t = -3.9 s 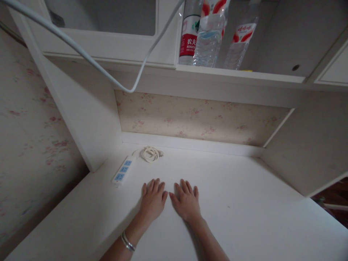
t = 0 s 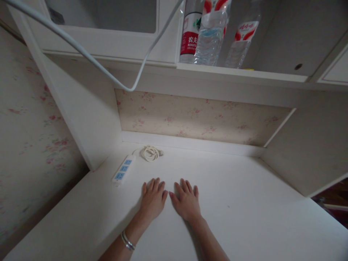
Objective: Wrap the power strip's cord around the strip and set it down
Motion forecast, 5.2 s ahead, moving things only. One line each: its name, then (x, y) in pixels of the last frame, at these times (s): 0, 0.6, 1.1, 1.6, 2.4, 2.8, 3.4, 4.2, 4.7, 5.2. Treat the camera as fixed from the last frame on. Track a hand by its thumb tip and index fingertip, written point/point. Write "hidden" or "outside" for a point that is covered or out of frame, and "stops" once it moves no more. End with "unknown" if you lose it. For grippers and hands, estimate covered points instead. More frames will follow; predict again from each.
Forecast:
white power strip with cord: (123, 169) (123, 169) (123, 169) (124, 169) (116, 181) (119, 183) (119, 184) (116, 186) stops

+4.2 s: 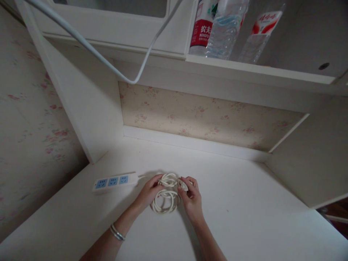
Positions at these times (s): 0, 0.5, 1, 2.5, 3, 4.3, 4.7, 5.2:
left hand: (164, 187)/(168, 177) (165, 187)/(167, 175) (158, 183)/(166, 183) (165, 181)/(168, 183) (163, 184)/(161, 186) (159, 178)/(161, 182) (159, 182)/(160, 185) (159, 180)/(161, 179)
right hand: (180, 187)/(179, 179) (178, 186)/(181, 175) (179, 187)/(182, 182) (172, 191)/(168, 185) (172, 191)/(170, 185) (175, 187)/(174, 187) (176, 187)/(172, 186) (178, 185)/(174, 184)

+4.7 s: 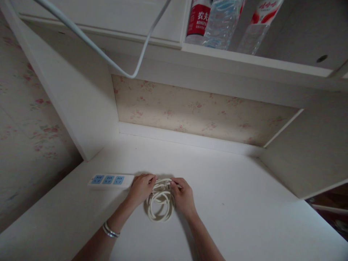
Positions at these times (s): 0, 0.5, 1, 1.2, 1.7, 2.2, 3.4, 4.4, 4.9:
left hand: (156, 178)/(158, 181) (156, 176)/(159, 175) (156, 174)/(157, 170) (157, 175)/(157, 168) (155, 173)/(157, 170) (154, 171)/(154, 175) (153, 171)/(154, 170) (159, 176)/(157, 176) (162, 178)/(162, 180)
right hand: (174, 182)/(170, 181) (175, 181)/(172, 180) (176, 180)/(173, 180) (176, 180)/(173, 180) (160, 200)/(160, 187) (173, 195)/(168, 181) (176, 188)/(172, 174) (169, 191)/(163, 187) (171, 186)/(169, 188)

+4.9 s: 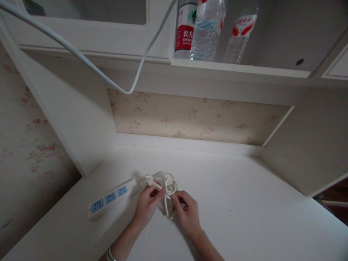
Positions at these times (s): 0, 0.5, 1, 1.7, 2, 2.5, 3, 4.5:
white power strip with cord: (111, 198) (111, 198) (112, 197) (116, 195) (115, 195) (115, 195) (116, 191) (115, 190)
left hand: (164, 189)/(164, 190) (167, 192)/(169, 190) (168, 195)/(163, 196) (163, 194)/(164, 186) (164, 192)/(165, 187) (164, 192)/(165, 188) (157, 182)/(157, 185) (158, 184)/(159, 183)
right hand: (174, 197)/(171, 199) (176, 191)/(176, 187) (175, 194)/(170, 193) (172, 198)/(165, 196) (173, 196)/(167, 191) (170, 197)/(171, 198) (168, 203)/(172, 209) (196, 181)/(191, 184)

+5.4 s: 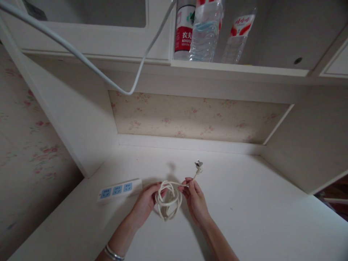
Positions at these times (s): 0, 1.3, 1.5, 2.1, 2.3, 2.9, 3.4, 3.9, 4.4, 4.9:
left hand: (162, 185)/(166, 184) (160, 187)/(164, 185) (160, 187)/(164, 185) (161, 187)/(165, 186) (160, 187)/(164, 185) (157, 183)/(160, 181) (156, 181)/(158, 180) (158, 183)/(159, 181) (157, 184)/(159, 182) (156, 183)/(160, 184)
right hand: (191, 182)/(185, 181) (194, 181)/(190, 179) (193, 180)/(190, 179) (189, 182)/(187, 180) (188, 182)/(186, 178) (189, 187)/(193, 174) (202, 179)/(192, 172) (197, 180)/(190, 176) (194, 182)/(185, 177) (188, 185)/(180, 182)

